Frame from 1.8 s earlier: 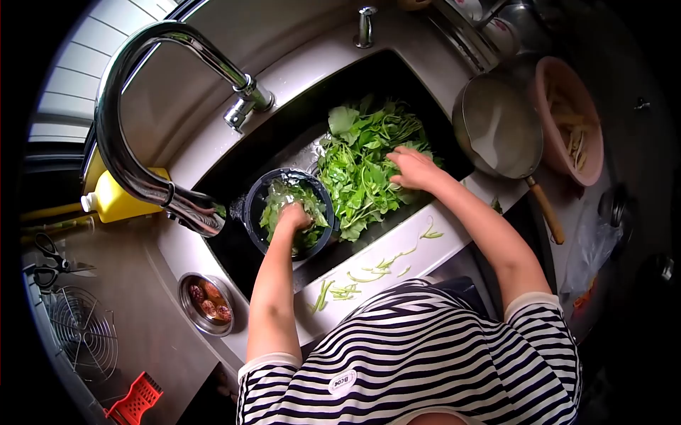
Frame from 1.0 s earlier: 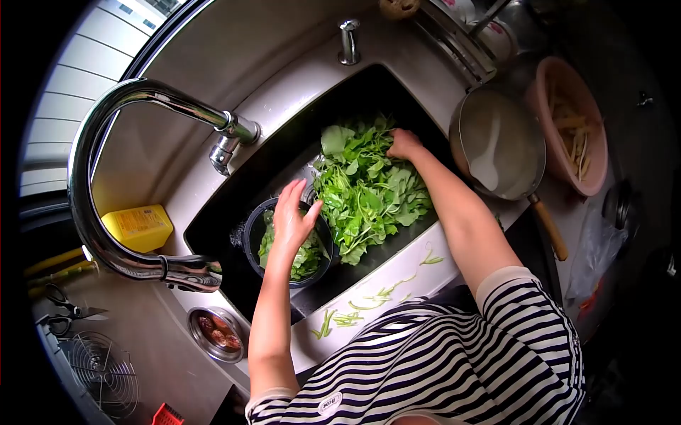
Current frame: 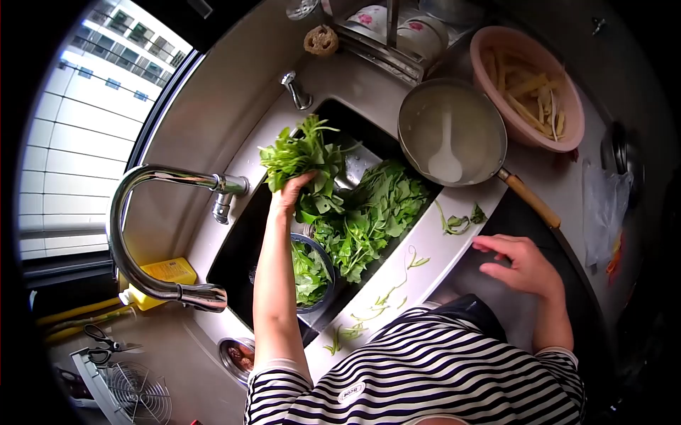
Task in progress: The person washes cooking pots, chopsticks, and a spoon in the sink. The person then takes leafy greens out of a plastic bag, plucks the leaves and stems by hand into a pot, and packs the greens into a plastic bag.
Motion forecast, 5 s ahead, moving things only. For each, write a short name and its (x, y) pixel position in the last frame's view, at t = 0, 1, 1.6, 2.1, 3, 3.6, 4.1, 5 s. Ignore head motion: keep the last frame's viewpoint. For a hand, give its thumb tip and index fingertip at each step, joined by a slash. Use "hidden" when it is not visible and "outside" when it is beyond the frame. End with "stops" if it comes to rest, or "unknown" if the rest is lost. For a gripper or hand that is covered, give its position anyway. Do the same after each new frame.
translucent plastic bag: (604, 207) (609, 212) (601, 206) hidden (287, 313) (299, 284) (360, 208) (302, 188)
bunch of long-stemmed leafy greens: (303, 159) (266, 186) (257, 194) (257, 207) (89, 338) (176, 286) (266, 239) (297, 258)
left hand: (314, 173)/(307, 159) (264, 176)/(270, 166) (244, 203)/(247, 185) (216, 242)/(229, 198) unknown
right hand: (486, 270)/(478, 241) (614, 205)/(616, 202) (631, 178)/(633, 182) unknown

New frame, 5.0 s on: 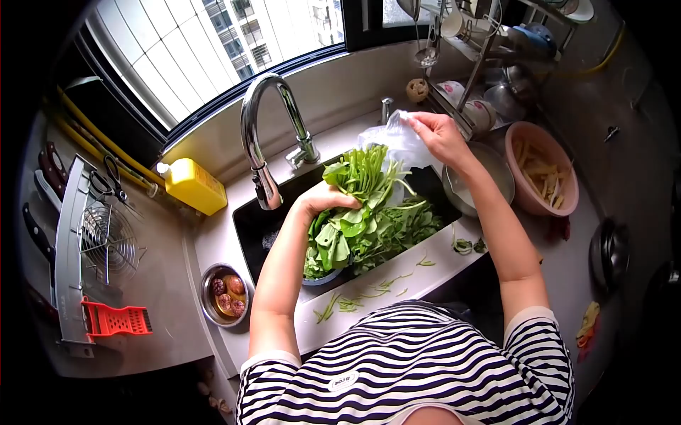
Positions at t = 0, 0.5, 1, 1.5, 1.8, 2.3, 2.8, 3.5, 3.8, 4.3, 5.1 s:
translucent plastic bag: (396, 146) (407, 183) (403, 153) (383, 155) (361, 164) (407, 202) (410, 223) (412, 204) (416, 199) (415, 203) (424, 195)
bunch of long-stemmed leafy greens: (353, 202) (339, 169) (363, 171) (366, 193) (369, 212) (378, 204) (383, 229) (388, 203) (393, 194) (397, 211) (418, 187)
left hand: (357, 205)/(362, 190) (336, 172)/(340, 156) (383, 183)/(379, 166) (354, 166)/(368, 162) (359, 159)/(369, 158) (378, 178)/(384, 181) (406, 195)/(408, 193) (395, 255)/(351, 212) (370, 222)/(366, 189) (385, 190)/(382, 180) (365, 206)/(361, 198)
right hand: (411, 121)/(406, 119) (390, 130)/(381, 134) (351, 213)/(347, 212) (380, 219)/(378, 214) (382, 191)/(376, 191) (396, 154)/(385, 156) (383, 174)/(364, 179) (403, 144)/(388, 146) (424, 135)/(408, 136) (351, 203)/(338, 209) (472, 124)/(456, 117)

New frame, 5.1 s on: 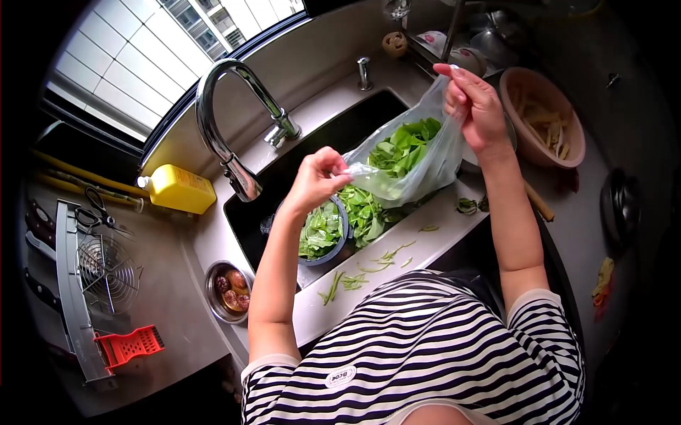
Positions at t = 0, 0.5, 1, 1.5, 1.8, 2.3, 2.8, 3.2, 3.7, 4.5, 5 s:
translucent plastic bag: (413, 159) (403, 124) (527, 117) (579, 179) (580, 164) (554, 175) (561, 174) (560, 191) (563, 187) (564, 194) (565, 196)
bunch of long-stemmed leafy greens: (404, 151) (403, 133) (517, 136) (573, 196) (567, 181) (552, 182) (549, 196) (551, 208) (554, 203) (556, 211) (556, 213)
bunch of broad leafy greens: hidden (399, 189) (399, 189) (415, 187) (406, 173) (357, 118) (354, 146) (372, 186) (379, 187) (379, 175) (383, 173)
left hand: (350, 179)/(344, 172) (291, 110)/(288, 103) (380, 177)/(377, 166) (412, 191)/(404, 162) (401, 173)/(390, 158) (360, 141)/(347, 119) (344, 158)/(336, 143) (353, 211)/(368, 186) (359, 216)/(368, 200) (366, 196)/(379, 181) (367, 198)/(375, 183)
right hand: (458, 72)/(437, 66) (488, 41)/(461, 29) unknown

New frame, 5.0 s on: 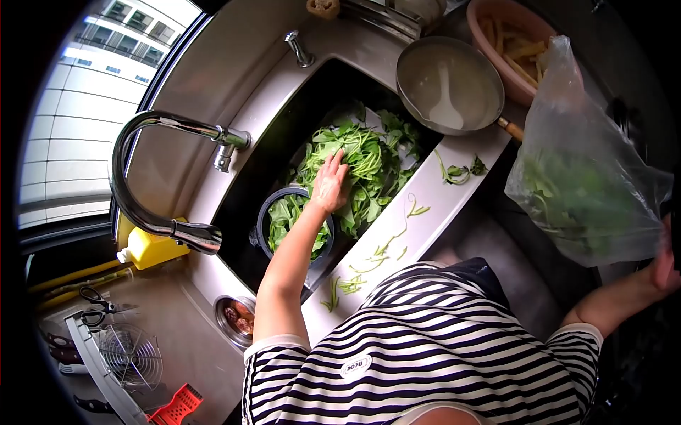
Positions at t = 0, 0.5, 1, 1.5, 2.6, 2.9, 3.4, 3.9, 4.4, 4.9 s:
translucent plastic bag: (580, 175) (576, 173) (569, 169) (568, 166) (581, 170) (583, 187) (417, 278) (297, 286) (340, 352) (297, 297)
bunch of long-stemmed leafy greens: (569, 199) (566, 197) (560, 190) (560, 188) (571, 190) (576, 204) (457, 273) (285, 278) (301, 293) (316, 308)
bunch of broad leafy greens: (351, 157) (356, 148) (356, 148) (347, 125) (340, 145) (291, 167) (98, 202) (93, 222) (268, 226) (280, 207)
left hand: (342, 189)/(347, 169) (325, 139)/(311, 118) (351, 204)/(360, 182) (337, 135)/(333, 129) (336, 155)/(325, 163) (292, 168)/(289, 159) (96, 245)/(85, 202) (113, 251)/(96, 184) (292, 238)/(277, 205) (368, 200)/(377, 160)

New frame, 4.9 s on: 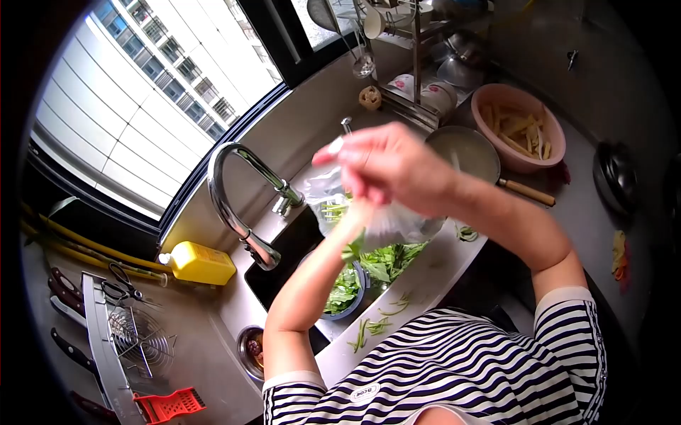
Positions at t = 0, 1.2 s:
translucent plastic bag: (383, 218) (484, 218)
bunch of long-stemmed leafy greens: (392, 225) (492, 217)
bunch of broad leafy greens: (351, 218) (435, 198)
left hand: (406, 219)/(412, 196) (423, 207)/(429, 189)
right hand: (340, 155)/(321, 167) (478, 108)/(447, 119)

